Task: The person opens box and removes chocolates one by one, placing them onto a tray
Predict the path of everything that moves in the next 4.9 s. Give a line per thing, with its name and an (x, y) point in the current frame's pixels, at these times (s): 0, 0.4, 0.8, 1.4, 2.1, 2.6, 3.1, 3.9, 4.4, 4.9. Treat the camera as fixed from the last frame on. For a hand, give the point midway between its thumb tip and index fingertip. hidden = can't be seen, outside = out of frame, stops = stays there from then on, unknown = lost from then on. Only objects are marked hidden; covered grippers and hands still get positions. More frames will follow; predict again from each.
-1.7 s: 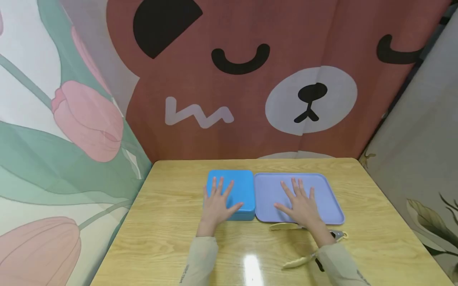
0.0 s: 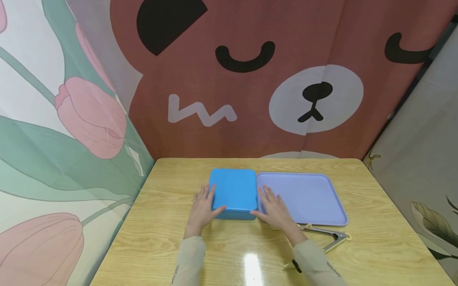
blue square box lid: (233, 189) (233, 189) (233, 189) (232, 188) (231, 188) (231, 188) (232, 187) (229, 184) (225, 183) (218, 183)
left hand: (222, 196) (219, 198) (217, 199) (213, 200) (212, 201) (212, 201) (213, 200) (208, 194) (203, 193) (195, 195)

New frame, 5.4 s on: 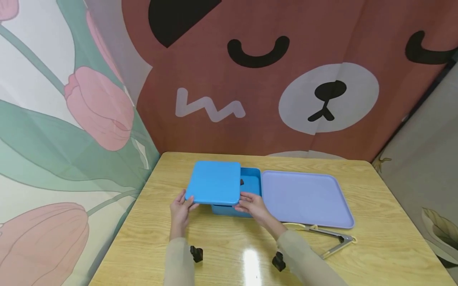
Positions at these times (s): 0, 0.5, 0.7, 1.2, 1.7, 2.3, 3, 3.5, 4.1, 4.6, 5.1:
blue square box lid: (214, 182) (205, 184) (202, 183) (194, 181) (188, 183) (185, 185) (182, 190) (184, 191) stops
left hand: (189, 194) (180, 196) (177, 195) (169, 194) (162, 194) (159, 197) (157, 200) (159, 200) (162, 203) stops
right hand: (241, 198) (231, 201) (229, 200) (221, 200) (212, 200) (206, 204) (200, 212) (199, 214) stops

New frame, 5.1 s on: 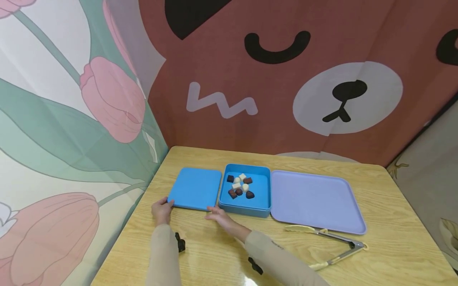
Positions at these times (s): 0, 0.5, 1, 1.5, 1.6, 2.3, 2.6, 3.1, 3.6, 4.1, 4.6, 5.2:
left hand: (171, 200) (172, 201) (173, 201) (171, 202) (170, 202) (169, 195) (178, 191) (191, 190) (206, 191) (216, 190) (225, 192) (231, 196)
right hand: (207, 212) (207, 213) (208, 213) (211, 211) (211, 210) (212, 211) (213, 212) (220, 213) (225, 216) (232, 223) (239, 227) (245, 229)

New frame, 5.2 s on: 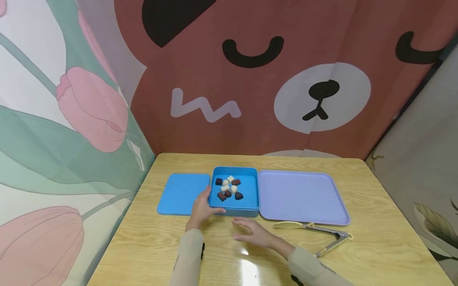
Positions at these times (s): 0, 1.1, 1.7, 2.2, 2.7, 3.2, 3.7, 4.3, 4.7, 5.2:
right hand: (235, 229) (253, 228) (269, 226) (288, 229) (299, 231) (312, 229) (325, 231) (334, 236) stops

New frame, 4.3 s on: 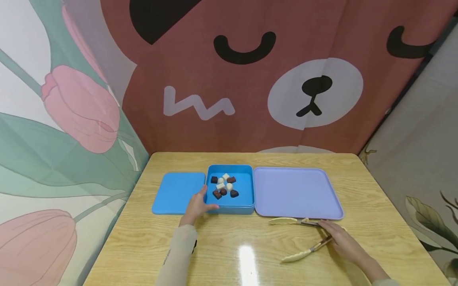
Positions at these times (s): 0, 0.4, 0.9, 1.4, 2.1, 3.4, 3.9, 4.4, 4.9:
metal tongs with yellow tips: (311, 234) (311, 234) (311, 235) (310, 237) (310, 240) (306, 230) (300, 215) (292, 207) (286, 202)
right hand: (328, 231) (327, 233) (325, 231) (330, 238) (330, 245) (322, 237) (316, 221) (306, 214) (303, 207)

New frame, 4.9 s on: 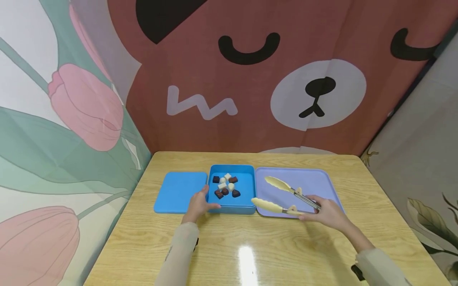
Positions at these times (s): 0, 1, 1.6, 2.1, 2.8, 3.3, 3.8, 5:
metal tongs with yellow tips: (290, 202) (272, 191) (264, 189) (257, 189) (253, 190) (252, 191) stops
right hand: (305, 207) (288, 197) (278, 199) (273, 198) (267, 197) (266, 196) (267, 195) (269, 199)

